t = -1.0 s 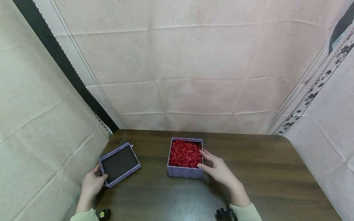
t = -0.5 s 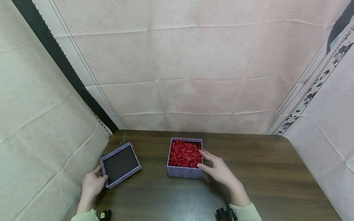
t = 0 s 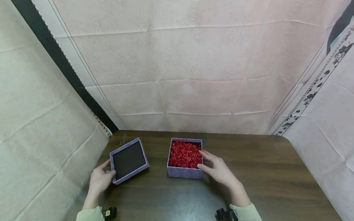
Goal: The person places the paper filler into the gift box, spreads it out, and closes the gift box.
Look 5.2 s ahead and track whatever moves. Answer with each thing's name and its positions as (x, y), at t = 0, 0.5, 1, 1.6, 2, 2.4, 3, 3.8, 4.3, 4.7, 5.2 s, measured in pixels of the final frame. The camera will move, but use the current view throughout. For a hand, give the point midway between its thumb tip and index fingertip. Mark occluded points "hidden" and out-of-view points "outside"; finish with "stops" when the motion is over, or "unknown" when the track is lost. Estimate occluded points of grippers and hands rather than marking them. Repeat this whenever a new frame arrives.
purple gift box lid with ribbon: (129, 161) (148, 152) (169, 154) (179, 159) (183, 154) (184, 153) (185, 153) (185, 146) stops
left hand: (111, 165) (129, 154) (151, 153) (160, 156) (160, 150) (161, 152) (160, 150) (160, 151) (162, 151) (164, 152) (166, 154)
right hand: (197, 157) (199, 152) (194, 154) (196, 155) (201, 151) (199, 150) (196, 152) (197, 153) (201, 149) stops

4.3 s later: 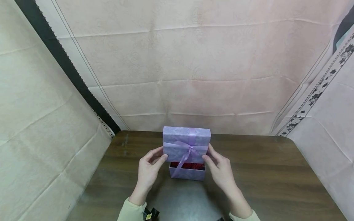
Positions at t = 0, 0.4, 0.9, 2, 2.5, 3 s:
purple gift box lid with ribbon: (186, 145) (186, 144) (188, 145) (188, 150) (188, 152) (187, 154)
left hand: (164, 152) (166, 153) (168, 155) (171, 157) stops

